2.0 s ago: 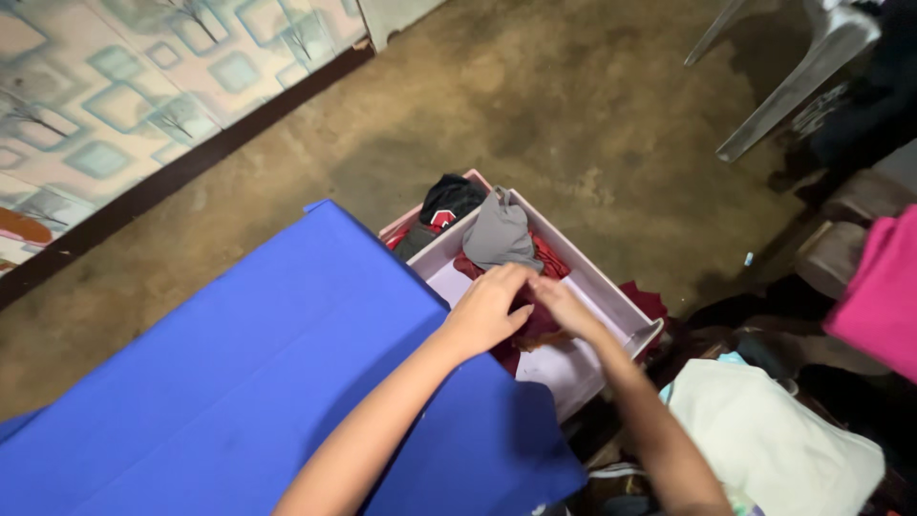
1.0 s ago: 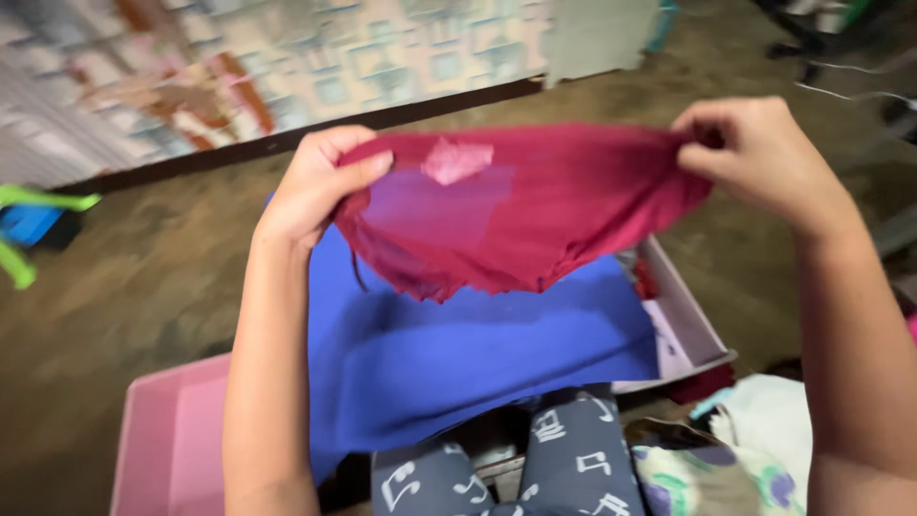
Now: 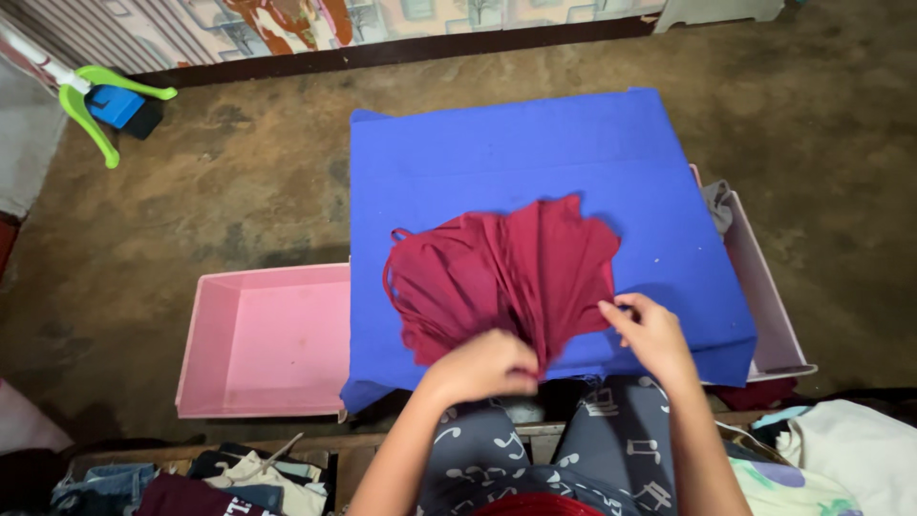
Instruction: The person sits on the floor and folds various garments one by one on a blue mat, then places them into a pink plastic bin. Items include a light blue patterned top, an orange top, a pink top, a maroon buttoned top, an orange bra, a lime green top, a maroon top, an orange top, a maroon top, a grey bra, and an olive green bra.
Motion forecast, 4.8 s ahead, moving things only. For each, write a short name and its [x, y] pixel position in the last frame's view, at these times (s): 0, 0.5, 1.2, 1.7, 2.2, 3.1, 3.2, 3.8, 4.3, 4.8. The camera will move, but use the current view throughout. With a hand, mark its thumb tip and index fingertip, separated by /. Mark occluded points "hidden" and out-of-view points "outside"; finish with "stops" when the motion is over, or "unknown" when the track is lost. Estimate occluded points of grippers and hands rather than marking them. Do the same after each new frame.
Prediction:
maroon ruched halter top: [504, 284] [532, 314] [651, 252] [558, 236] [562, 136] [545, 259] [551, 260] [549, 246] [542, 243] [545, 253]
left hand: [530, 386]/[525, 373] [626, 316]/[628, 298] [471, 246]/[470, 237] [374, 170]/[365, 178] [400, 66]/[405, 33] [450, 233]/[443, 198] [498, 302]/[499, 234] [537, 315]/[543, 255] [554, 296]/[554, 243] [509, 251]/[519, 233]
right hand: [605, 310]/[612, 309] [662, 304]/[655, 281] outside [820, 140]/[844, 144] [868, 71]/[901, 58] [647, 222]/[659, 196] [625, 244]/[634, 216] [625, 251]/[625, 229] [611, 294]/[593, 263] [570, 321]/[565, 297]

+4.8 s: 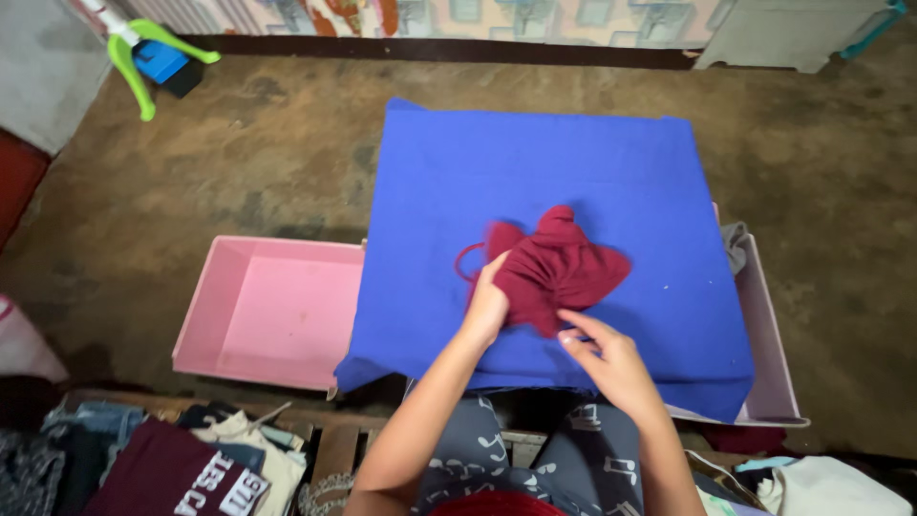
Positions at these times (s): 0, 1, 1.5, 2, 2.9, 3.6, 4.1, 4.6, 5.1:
maroon ruched halter top: [552, 269] outside outside hidden hidden hidden hidden hidden hidden
tan-orange crop top: hidden hidden hidden hidden [738, 336] [888, 304] [809, 365] [659, 344] [568, 335]
left hand: [517, 263]/[529, 246] outside outside [611, 385]/[620, 347] [786, 278]/[787, 273] [811, 307]/[842, 261] [714, 237]/[702, 234] [539, 303]/[540, 268] [474, 261]/[459, 255]
right hand: [567, 341]/[566, 316] [348, 469]/[337, 465] [371, 476]/[360, 464] [644, 366]/[637, 351] [704, 324]/[711, 316] outside outside [812, 335]/[797, 329] [685, 325]/[712, 339]

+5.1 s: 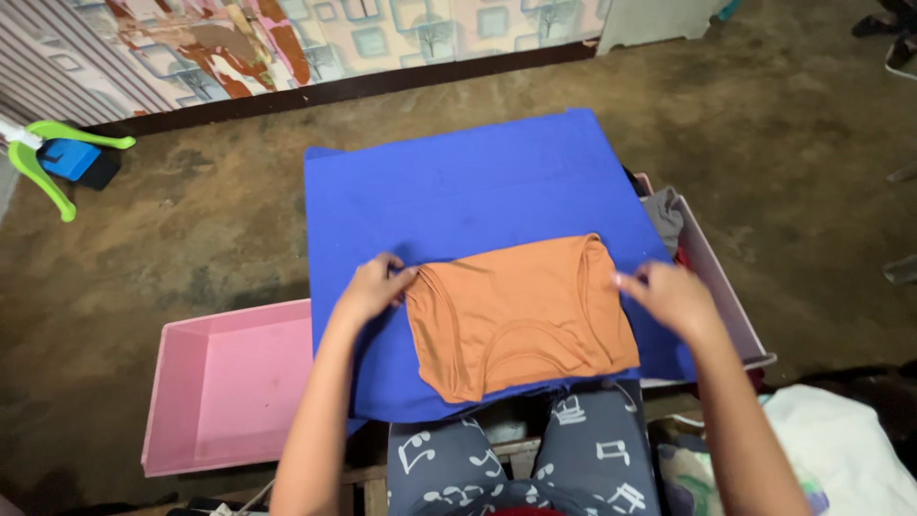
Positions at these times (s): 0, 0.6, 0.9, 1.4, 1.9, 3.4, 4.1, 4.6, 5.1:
tan-orange crop top: [519, 315] [454, 326] [459, 329] [720, 467] outside hidden hidden hidden hidden
small bright orange top: [658, 292] [658, 292] [658, 292] [658, 292] [658, 292] [658, 292] [673, 275] [772, 245] [841, 274]
left hand: [417, 270]/[403, 269] [423, 327]/[419, 309] [429, 320]/[410, 301] [622, 433]/[679, 407] outside [699, 232]/[718, 211] [701, 227]/[716, 213] [719, 215]/[724, 208] [739, 274]/[726, 265]
right hand: [615, 279]/[642, 285] [488, 327]/[491, 304] [438, 440]/[436, 409] [683, 482]/[712, 371] outside [659, 299]/[650, 303] [679, 276]/[678, 279] [784, 263]/[792, 265] [872, 290]/[889, 285]

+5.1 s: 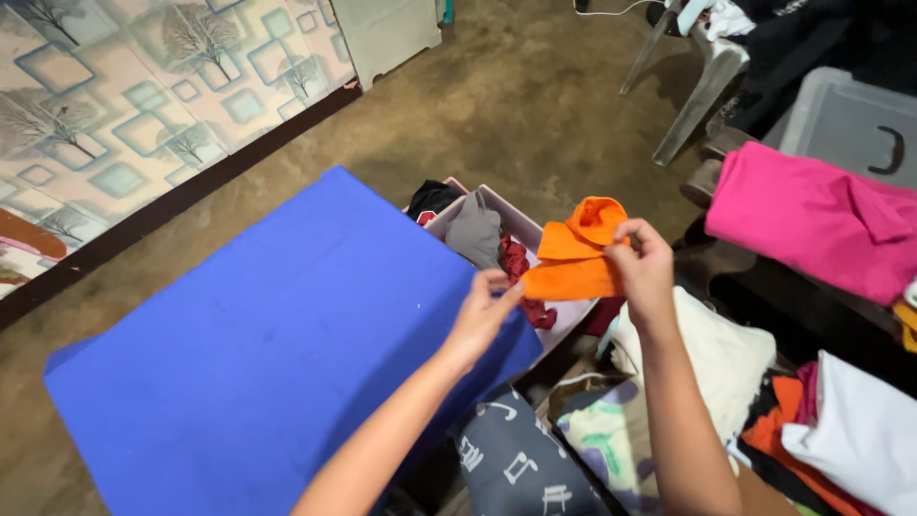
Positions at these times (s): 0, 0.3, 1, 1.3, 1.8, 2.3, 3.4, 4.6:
small bright orange top: [579, 255] [596, 333] outside outside outside stops
plain maroon folded top: [486, 307] [486, 307] [486, 307] [486, 307] [486, 307] [486, 307] hidden [538, 223]
left hand: [519, 287]/[511, 278] [582, 331]/[582, 308] outside/[804, 450] outside/[727, 515] [558, 361]/[564, 332] [490, 235]/[494, 214] [491, 239]/[486, 235] [458, 243]/[462, 238]
right hand: [612, 248]/[618, 240] [651, 345]/[638, 315] outside outside [603, 368]/[605, 342] [517, 272]/[518, 266] [488, 292]/[479, 293] [608, 232]/[601, 236]

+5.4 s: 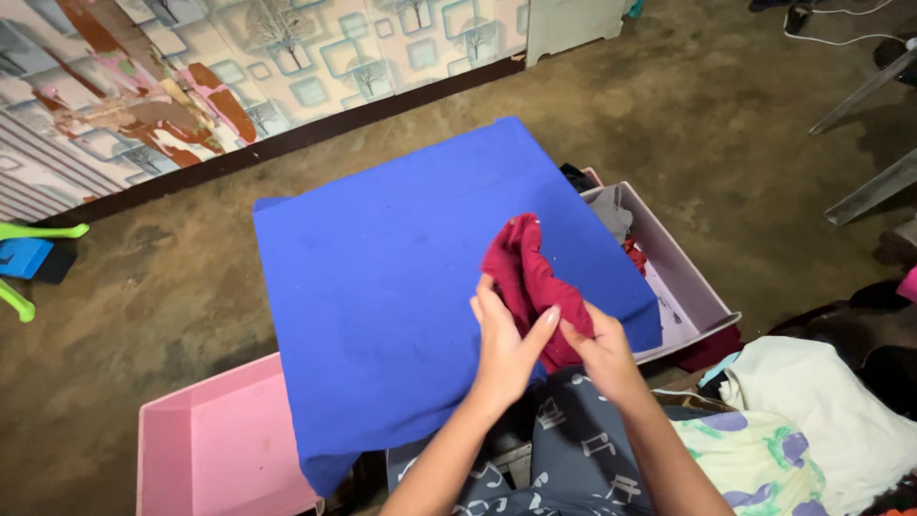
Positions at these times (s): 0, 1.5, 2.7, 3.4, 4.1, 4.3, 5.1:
plain maroon folded top: [533, 287] outside outside hidden hidden hidden hidden
grey sleeveless top: [610, 214] [610, 214] [610, 214] [610, 214] [610, 214] [606, 219] [699, 173]
left hand: [550, 312]/[499, 274] [786, 460]/[791, 418] [714, 351]/[732, 317] [653, 203]/[665, 186] [633, 219]/[641, 213] [631, 223]/[636, 218] [674, 214]/[668, 156]
right hand: [564, 319]/[554, 300] outside [749, 387]/[781, 366] [639, 279]/[647, 269] [598, 229]/[630, 207] [608, 250]/[610, 235] [722, 177]/[724, 158]

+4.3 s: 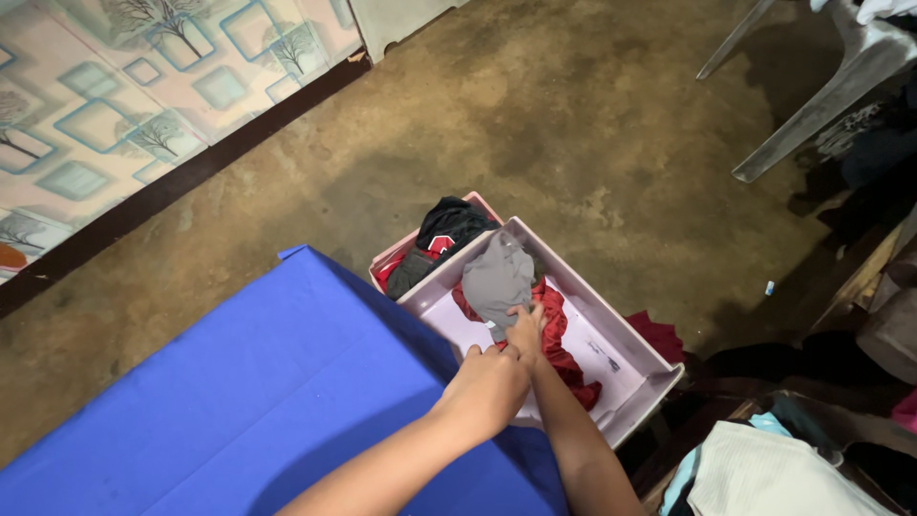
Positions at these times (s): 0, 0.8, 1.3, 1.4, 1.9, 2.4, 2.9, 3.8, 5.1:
grey sleeveless top: [500, 280] [583, 323] outside outside outside outside outside outside outside
left hand: [513, 382]/[519, 366] [564, 422]/[528, 326] outside outside outside outside outside outside outside
right hand: [511, 328]/[508, 307] [620, 361]/[614, 316] unknown

